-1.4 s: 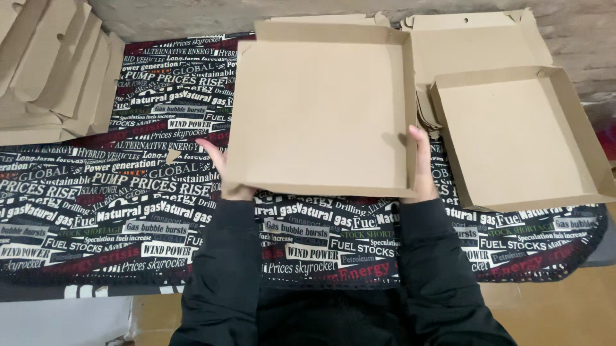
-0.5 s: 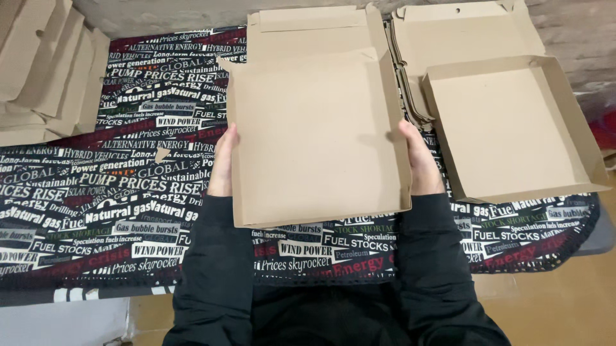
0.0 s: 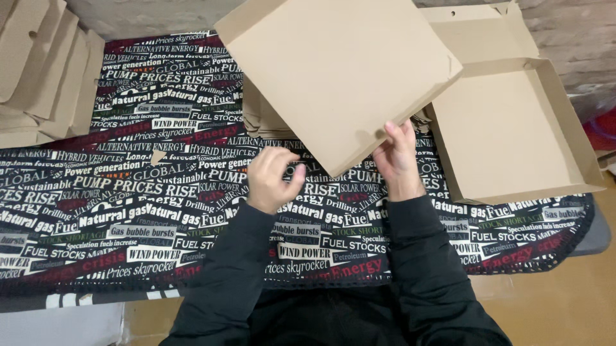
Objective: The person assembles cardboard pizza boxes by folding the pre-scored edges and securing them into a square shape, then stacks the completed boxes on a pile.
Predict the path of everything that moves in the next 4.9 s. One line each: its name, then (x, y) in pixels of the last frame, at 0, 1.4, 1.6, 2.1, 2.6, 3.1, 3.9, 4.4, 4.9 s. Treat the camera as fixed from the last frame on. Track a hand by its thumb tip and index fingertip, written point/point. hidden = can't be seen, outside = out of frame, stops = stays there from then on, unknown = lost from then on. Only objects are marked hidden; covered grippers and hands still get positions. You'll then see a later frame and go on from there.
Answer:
cardboard pizza box lid: (337, 67) (323, 92) (327, 80) (325, 64) (322, 61) (320, 66) stops
cardboard pizza box lid: (512, 130) (512, 130) (512, 130) (512, 130) (512, 130) (512, 130) (510, 132) (482, 122) (318, 108)
left hand: (303, 164)/(299, 159) (250, 145)/(253, 124) (256, 141)/(240, 116) (262, 140)/(252, 127) (265, 142)/(258, 135) (266, 142)/(260, 137) (280, 146)/(278, 145) (319, 164)/(318, 163) (290, 141)/(289, 133)
right hand: (389, 125)/(393, 113) (348, 130)/(348, 129) (352, 111)/(352, 110) (354, 95)/(354, 93) (334, 113)/(321, 116) (327, 120)/(323, 122) (424, 165)/(450, 160) (421, 161)/(424, 164) (313, 188)/(329, 164)

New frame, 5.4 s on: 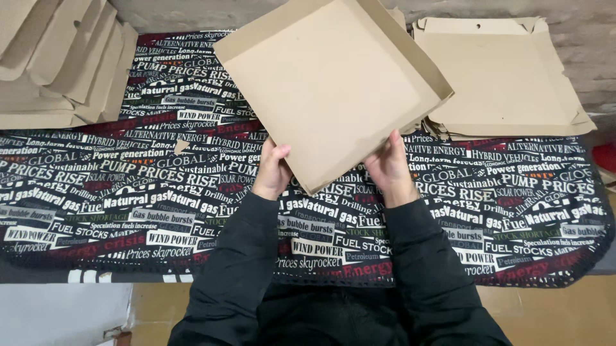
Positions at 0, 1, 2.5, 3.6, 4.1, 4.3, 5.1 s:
cardboard pizza box lid: (332, 88) (380, 75) (364, 97) (350, 127) (329, 77) (344, 78) (376, 71)
left hand: (290, 142)/(288, 122) (329, 163)/(331, 159) (273, 127)/(277, 119) (265, 135)/(264, 124) (269, 131)/(263, 118) (289, 131)/(284, 116) (329, 163)/(330, 161)
right hand: (398, 122)/(379, 113) (393, 127)/(399, 121) (446, 131)/(408, 105) (418, 134)/(422, 128) (460, 126)/(398, 99) (392, 132)/(394, 120) (405, 125)/(413, 117)

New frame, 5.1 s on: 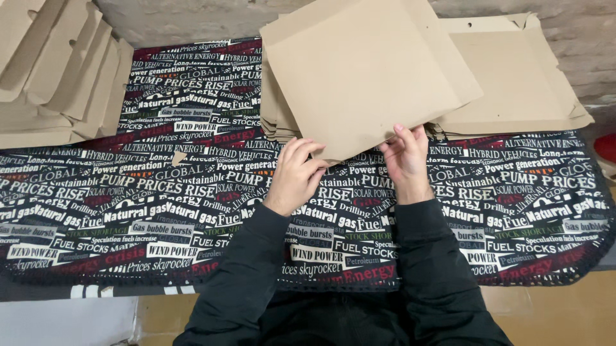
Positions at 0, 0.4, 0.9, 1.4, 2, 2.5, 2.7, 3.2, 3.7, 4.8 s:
cardboard pizza box lid: (366, 75) (361, 85) (322, 125) (326, 76) (329, 77) (322, 77) (324, 75) (319, 79) (325, 75) (310, 51)
left hand: (324, 168)/(324, 166) (287, 143)/(268, 143) (264, 133)/(254, 127) (273, 116)/(273, 116) (303, 124)/(317, 133) (319, 138)/(324, 144) (320, 137)/(324, 143) (326, 144)/(322, 138) (325, 142)/(325, 142) (125, 68)/(120, 67)
right hand: (398, 127)/(406, 119) (421, 127)/(421, 121) (402, 119)/(407, 117) (405, 100)/(410, 85) (351, 126)/(351, 126) (358, 128)/(357, 125) (362, 124)/(362, 121) (360, 127)/(359, 126) (359, 127)/(356, 122) (346, 160)/(347, 157)

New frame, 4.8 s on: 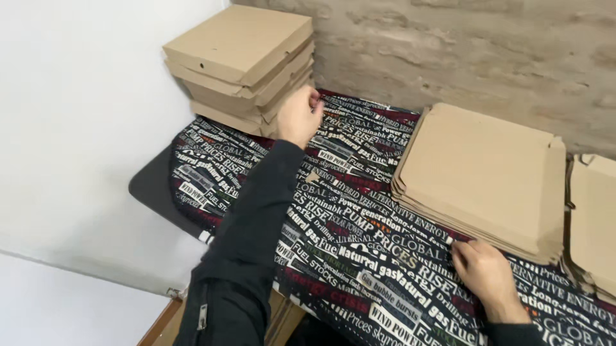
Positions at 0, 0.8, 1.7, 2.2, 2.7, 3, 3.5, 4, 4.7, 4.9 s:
cardboard pizza box lid: (239, 42) (271, 81) (461, 225) (464, 228) (464, 228) (452, 223) (452, 219) (450, 216) (466, 210) (509, 205)
left hand: (320, 104)/(317, 101) (321, 111)/(323, 110) (461, 211)/(457, 199) (453, 109)/(447, 114) (418, 149)/(409, 157) (398, 188)/(380, 189) (382, 195)/(374, 187) (383, 194)/(376, 187) (376, 187)/(374, 181) (375, 182)/(382, 175)
right hand: (454, 251)/(455, 248) (427, 245)/(427, 230) (513, 254)/(517, 265) (353, 311)/(362, 326) (386, 316)/(393, 301) (513, 260)/(524, 273) (521, 260)/(519, 264) (519, 257)/(517, 262) (532, 242)/(542, 234) (599, 272)/outside

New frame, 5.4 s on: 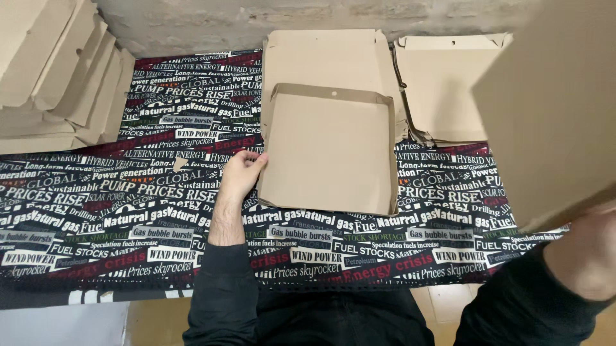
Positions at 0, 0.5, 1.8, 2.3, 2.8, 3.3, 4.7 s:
cardboard pizza box lid: (556, 115) (510, 152) (382, 94) (273, 90) (273, 90) (273, 90) hidden
cardboard pizza box base: (329, 150) (330, 145) (265, 88) (322, 91) (360, 84) (359, 81) (326, 134)
left hand: (266, 155)/(261, 159) (268, 152)/(269, 154) (194, 138)/(210, 135) (251, 141)/(255, 137) (309, 169)/(300, 170) (305, 173)/(298, 169) (251, 165)/(250, 150)
right hand: (588, 142)/(600, 129) (466, 158)/(465, 164) (351, 143)/(349, 145) (362, 150)/(369, 125) (388, 148)/(391, 138) (392, 146)/(394, 138) (404, 138)/(399, 136)

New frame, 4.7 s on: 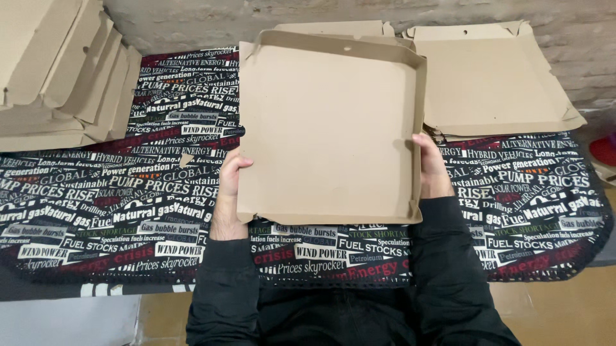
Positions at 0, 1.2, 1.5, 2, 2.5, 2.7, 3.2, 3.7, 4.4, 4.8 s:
cardboard pizza box base: (329, 130) (365, 91) (368, 84) (346, 96) (331, 106) (332, 121) (343, 110) (370, 87) (383, 93) (339, 125)
left hand: (255, 161)/(253, 146) (343, 184)/(337, 181) (340, 183)/(340, 179) (279, 148)/(282, 132) (260, 150)/(253, 135) (258, 154)/(254, 139) (233, 136)/(260, 136) (338, 181)/(334, 180) (288, 163)/(292, 167) (223, 138)/(245, 128)
right hand: (411, 133)/(406, 131) (400, 136)/(405, 121) (398, 137)/(403, 121) (385, 148)/(386, 126) (498, 144)/(420, 103) (445, 124)/(417, 129) (434, 131)/(410, 125) (384, 147)/(389, 129) (417, 140)/(420, 118) (454, 136)/(424, 118)

